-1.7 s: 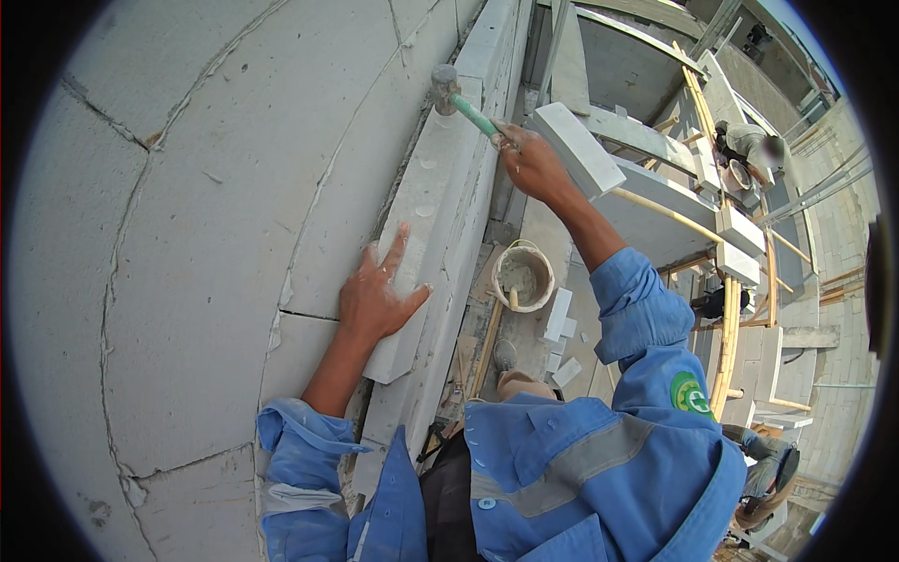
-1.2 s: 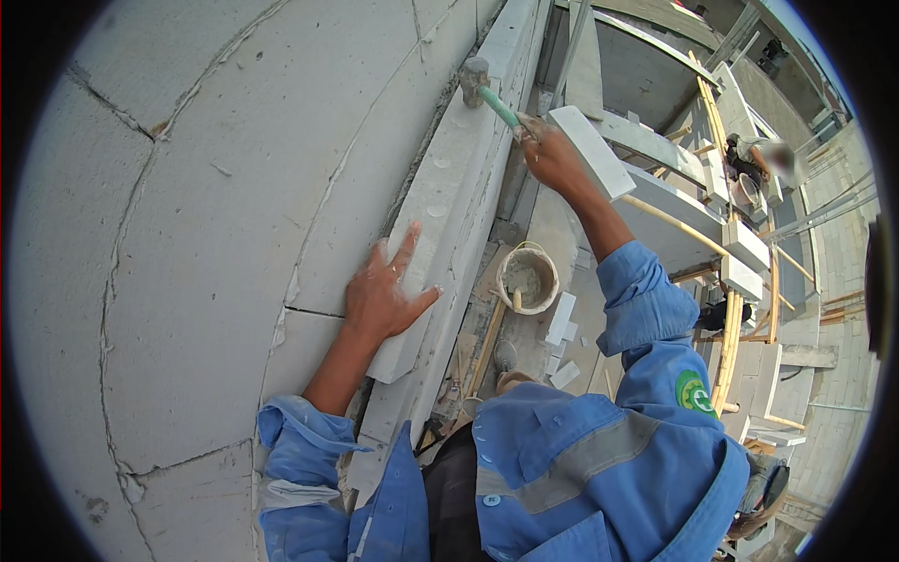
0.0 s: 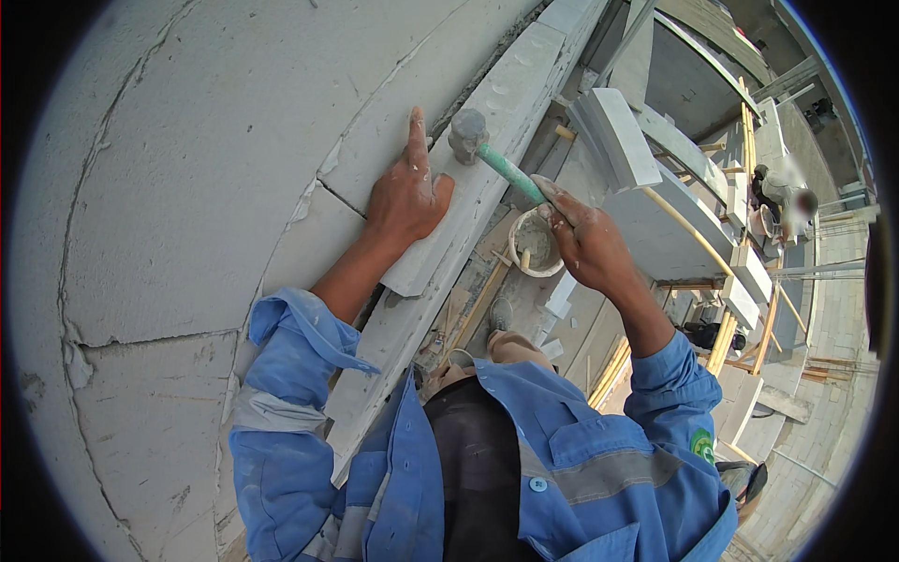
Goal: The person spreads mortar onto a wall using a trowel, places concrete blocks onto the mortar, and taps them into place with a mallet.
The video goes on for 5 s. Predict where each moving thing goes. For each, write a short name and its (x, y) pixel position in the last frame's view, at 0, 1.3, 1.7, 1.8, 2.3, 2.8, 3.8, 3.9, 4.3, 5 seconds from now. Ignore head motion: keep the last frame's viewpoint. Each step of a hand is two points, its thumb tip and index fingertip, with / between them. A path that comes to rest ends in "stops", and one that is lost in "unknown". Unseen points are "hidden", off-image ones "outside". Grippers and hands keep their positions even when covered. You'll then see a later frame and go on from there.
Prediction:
green-handled mallet: (506, 169) (543, 136) (506, 194) (514, 177) (482, 204) (486, 200) (548, 71) (554, 74) (584, 299) (542, 359)
left hand: (444, 177)/(409, 122) (438, 294)/(376, 267) (433, 279)/(386, 264) (433, 278)/(386, 263) (432, 281)/(387, 268) (431, 282)/(385, 268) (431, 287)/(383, 272) (431, 288)/(381, 272) (433, 287)/(386, 270) (480, 353)/(468, 336)
right hand: (558, 216)/(549, 187) (579, 225)/(563, 189) (550, 257)/(541, 227) (559, 249)/(549, 215) (526, 250)/(517, 221) (532, 244)/(525, 218) (568, 95)/(568, 96) (574, 106)/(572, 110) (575, 310)/(578, 322) (527, 368)/(530, 383)

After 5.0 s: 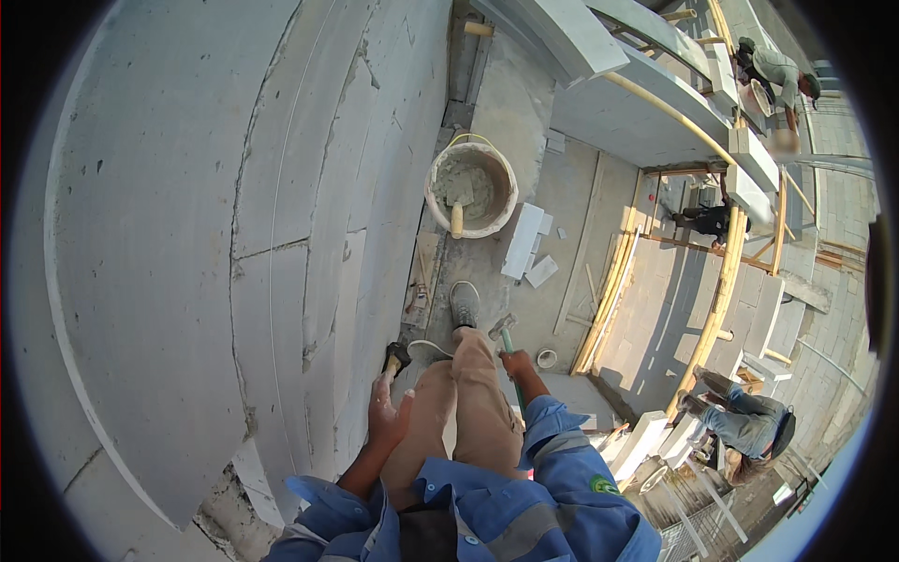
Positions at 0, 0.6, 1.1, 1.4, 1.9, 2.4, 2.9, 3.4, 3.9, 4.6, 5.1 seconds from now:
green-handled mallet: (508, 347) (488, 299) (491, 344) (491, 370) (501, 328) (482, 306) stops
mortar bucket with yellow handle: (472, 188) (467, 189) (453, 265) (453, 313) (447, 337) (439, 340) (447, 347) (437, 366) (447, 366) (445, 375) (445, 375)
wooden-handled trowel: (458, 207) (458, 207) (458, 207) (458, 207) (458, 207) (458, 207) (444, 361) (479, 337) (442, 384) (454, 392) (449, 397)
left hand: (409, 391)/(389, 368) (441, 218)/(436, 219) (430, 303)/(426, 301) (432, 351)/(427, 348) (425, 371)/(408, 358) (416, 368)/(399, 351) (440, 385)/(427, 378) (421, 364)/(404, 346) (432, 376)/(418, 360) (421, 430)/(408, 415) (395, 465)/(379, 451)
right hand: (496, 351)/(506, 366) (493, 336)/(498, 341) (490, 365)/(490, 375) (486, 388)/(487, 393) (506, 351)/(510, 354) (492, 361)/(492, 355) (441, 377)/(449, 365) (477, 365)/(484, 355) (451, 403)/(456, 391) (473, 405)/(473, 394) (472, 409)/(472, 400)

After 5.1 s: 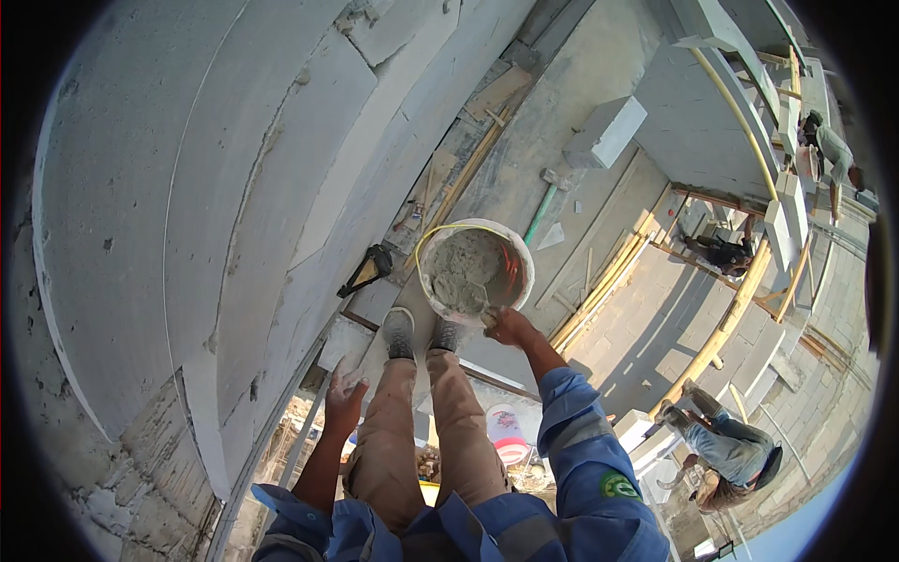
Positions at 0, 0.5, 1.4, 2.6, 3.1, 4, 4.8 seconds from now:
wooden-handled trowel: (475, 302) (507, 299) (295, 303) (326, 346) (333, 364) (301, 362) (314, 320)
left hand: (366, 385)/(345, 360) (349, 401)/(318, 380) (279, 447)/(241, 437) (256, 428)/(214, 421) stops
right hand: (490, 334)/(490, 323) (530, 345)/(522, 335) (345, 380)/(326, 352) (347, 386)/(330, 367) (347, 413)/(342, 391) (316, 423)/(312, 400) (317, 403)/(315, 380)

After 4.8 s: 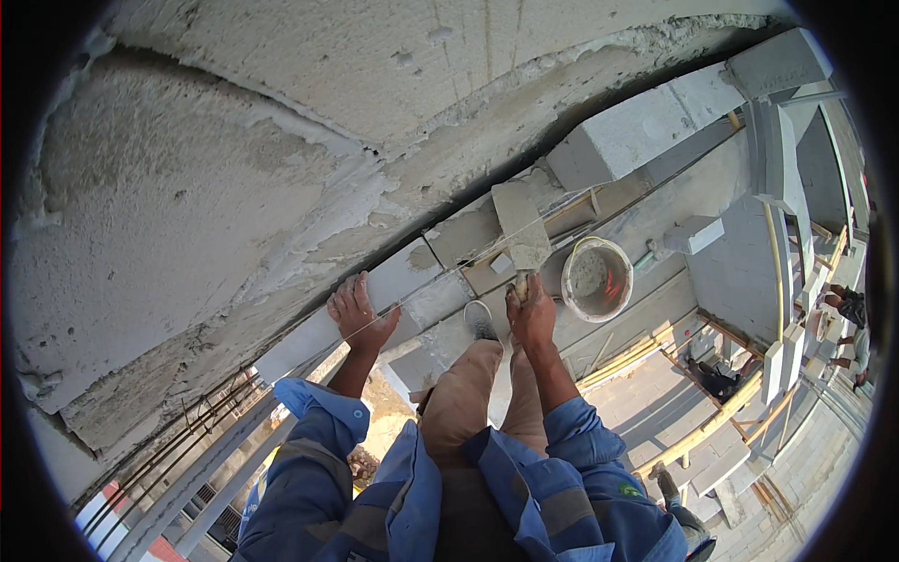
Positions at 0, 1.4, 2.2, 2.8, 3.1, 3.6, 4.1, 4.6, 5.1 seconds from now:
wooden-handled trowel: (525, 242) (591, 310) (587, 306) (462, 327) (416, 297) (430, 303) (412, 304) (491, 263) (531, 268)
left hand: (393, 307)/(361, 274) (367, 309)/(337, 281) (342, 317)/(309, 294) (390, 316)/(350, 279) (357, 335)/(312, 308) stops
right hand: (506, 299)/(521, 279) (582, 341)/(591, 336) (592, 332)/(588, 326) (500, 376)/(485, 363) (446, 356)/(446, 337) (438, 339)/(447, 325) (437, 342)/(439, 318) (497, 309)/(506, 286) (510, 320)/(531, 301)

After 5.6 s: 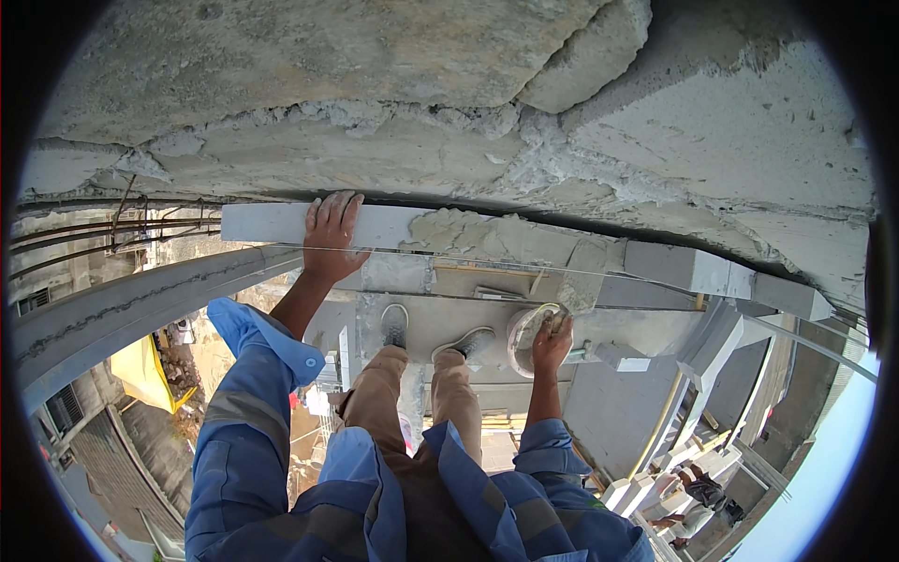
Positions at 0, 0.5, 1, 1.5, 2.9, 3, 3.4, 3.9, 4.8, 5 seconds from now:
wooden-handled trowel: (579, 288) (446, 271) (404, 304) (518, 372) (536, 359) (519, 350) (398, 296) (389, 275) (374, 266) (402, 267)
left hand: (368, 247)/(360, 195) (372, 247)/(365, 195) (369, 248)/(362, 197) (349, 240)/(344, 188) (322, 239)/(323, 188) (343, 243)/(342, 191) (350, 283)/(321, 241) (350, 386)/(323, 352) (359, 380)/(345, 358) (361, 380)/(348, 359)
right hand: (543, 321)/(560, 315) (417, 309)/(434, 301) (407, 342)/(421, 327) (492, 391)/(501, 393) (532, 394)/(523, 381) (520, 393)/(510, 379) (399, 356)/(408, 335) (383, 318)/(401, 301) (374, 316)/(389, 297) (397, 315)/(415, 298)

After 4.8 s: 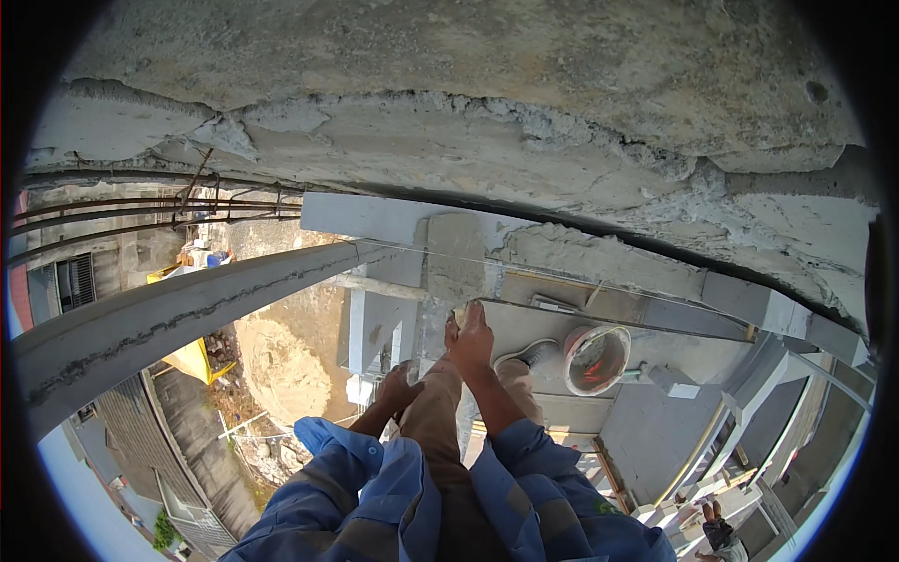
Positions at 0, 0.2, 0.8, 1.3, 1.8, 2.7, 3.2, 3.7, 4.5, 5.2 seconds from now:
wooden-handled trowel: (457, 273) (486, 276) (413, 272) (507, 295) (451, 273) (582, 383) (586, 353) (587, 368) (568, 359) (633, 358)
left hand: (424, 385)/(411, 361) (426, 384)/(414, 362) (414, 387)/(400, 366) (427, 385)/(415, 364) (412, 381)/(400, 363) (424, 368)/(414, 346) (524, 386)/(511, 368) (523, 398)/(509, 379) (491, 386)/(477, 367) (610, 310)/(599, 285)
right hand: (452, 324)/(470, 305) (476, 325)/(497, 309) (420, 319)/(435, 298) (474, 333)/(492, 326) (454, 326)/(471, 310) (557, 395)/(564, 399) (568, 358)/(565, 359) (581, 392)/(578, 386) (562, 381)/(565, 377) (626, 402)/(635, 389)

